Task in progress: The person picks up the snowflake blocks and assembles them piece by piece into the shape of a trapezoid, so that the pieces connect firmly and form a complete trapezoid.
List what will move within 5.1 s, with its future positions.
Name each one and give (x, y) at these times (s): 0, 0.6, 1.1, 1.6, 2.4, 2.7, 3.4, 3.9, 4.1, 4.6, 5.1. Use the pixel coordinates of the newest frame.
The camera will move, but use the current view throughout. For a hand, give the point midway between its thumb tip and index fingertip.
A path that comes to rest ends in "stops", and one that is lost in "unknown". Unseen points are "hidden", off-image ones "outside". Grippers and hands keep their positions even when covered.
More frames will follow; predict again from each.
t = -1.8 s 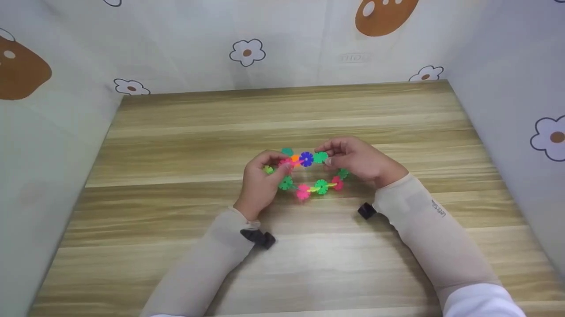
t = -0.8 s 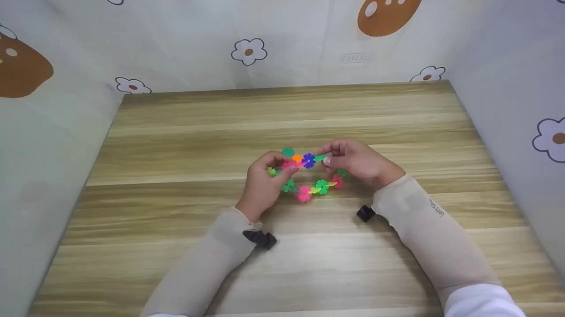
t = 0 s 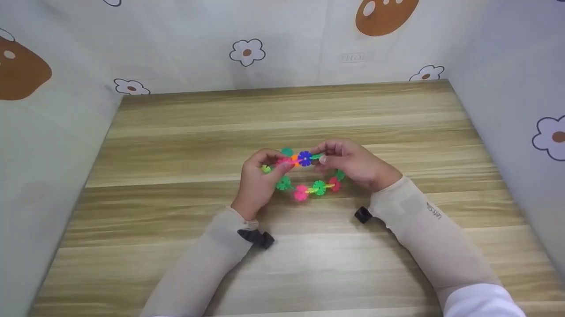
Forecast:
multicolored snowflake block chain: (306, 180) (311, 182) (312, 183) (312, 184) (308, 180) (308, 180) (306, 171) (322, 155) (322, 150) (328, 143) (331, 149)
left hand: (286, 163) (289, 164) (289, 164) (290, 165) (286, 162) (285, 164) (287, 159) (302, 168) (299, 166) (289, 172) (293, 166)
right hand: (312, 159) (300, 167) (301, 167) (300, 167) (302, 160) (304, 165) (305, 157) (298, 173) (302, 165) (316, 166) (321, 182)

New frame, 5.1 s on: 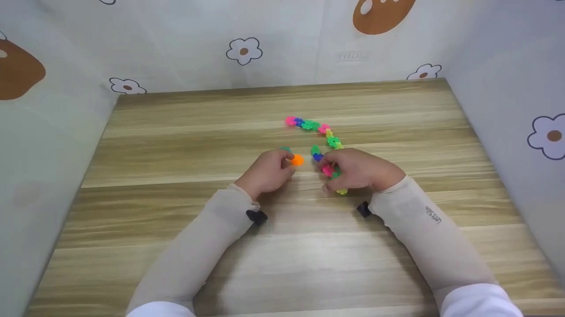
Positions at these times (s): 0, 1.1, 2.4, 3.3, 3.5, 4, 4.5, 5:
multicolored snowflake block chain: (328, 149) (321, 154) (319, 160) (317, 161) stops
orange snowflake block: (298, 160) (300, 158) (300, 159) (301, 162) (300, 157) (303, 147) (300, 155) (299, 157)
dark green snowflake block: (286, 151) hidden hidden hidden hidden (286, 158) (289, 167) (288, 170)
right hand: (319, 182) (315, 166) (313, 175) (312, 176) (312, 171) (313, 166) (311, 171) (310, 171)

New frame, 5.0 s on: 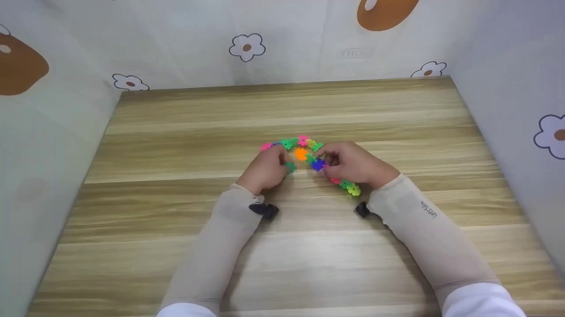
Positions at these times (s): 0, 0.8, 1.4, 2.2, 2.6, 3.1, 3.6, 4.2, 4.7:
multicolored snowflake block chain: (317, 157) (318, 157) (318, 158) (318, 157) (319, 154) (319, 153) (334, 154) (336, 155) (339, 152)
orange snowflake block: (301, 154) (300, 156) (300, 156) (301, 157) (301, 157) (305, 171) (316, 167) (315, 174) (323, 162)
dark green snowflake block: (290, 167) (292, 150) (291, 151) (292, 153) (292, 152) (293, 171) (305, 165) (306, 173) (310, 165)
left hand: (285, 168) (285, 150) (285, 152) (285, 154) (282, 147) (267, 145) (284, 162) (290, 170) (295, 163)

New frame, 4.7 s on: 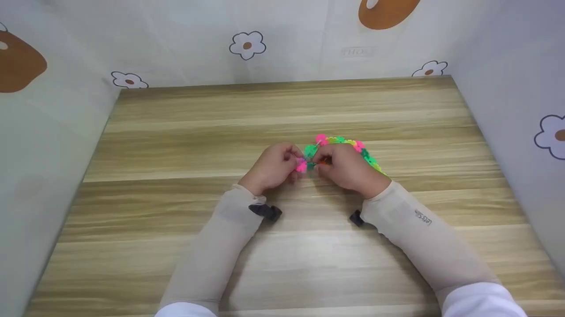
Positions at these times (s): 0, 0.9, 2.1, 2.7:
multicolored snowflake block chain: (340, 151) (337, 146) (336, 145) (318, 152)
orange snowflake block: (324, 161) hidden hidden (298, 160)
dark green snowflake block: (311, 165) (310, 161) (310, 158) (288, 160)
left hand: (295, 163) (295, 159) (296, 155) (279, 155)
right hand: (312, 170) (311, 165) (309, 160) (340, 155)

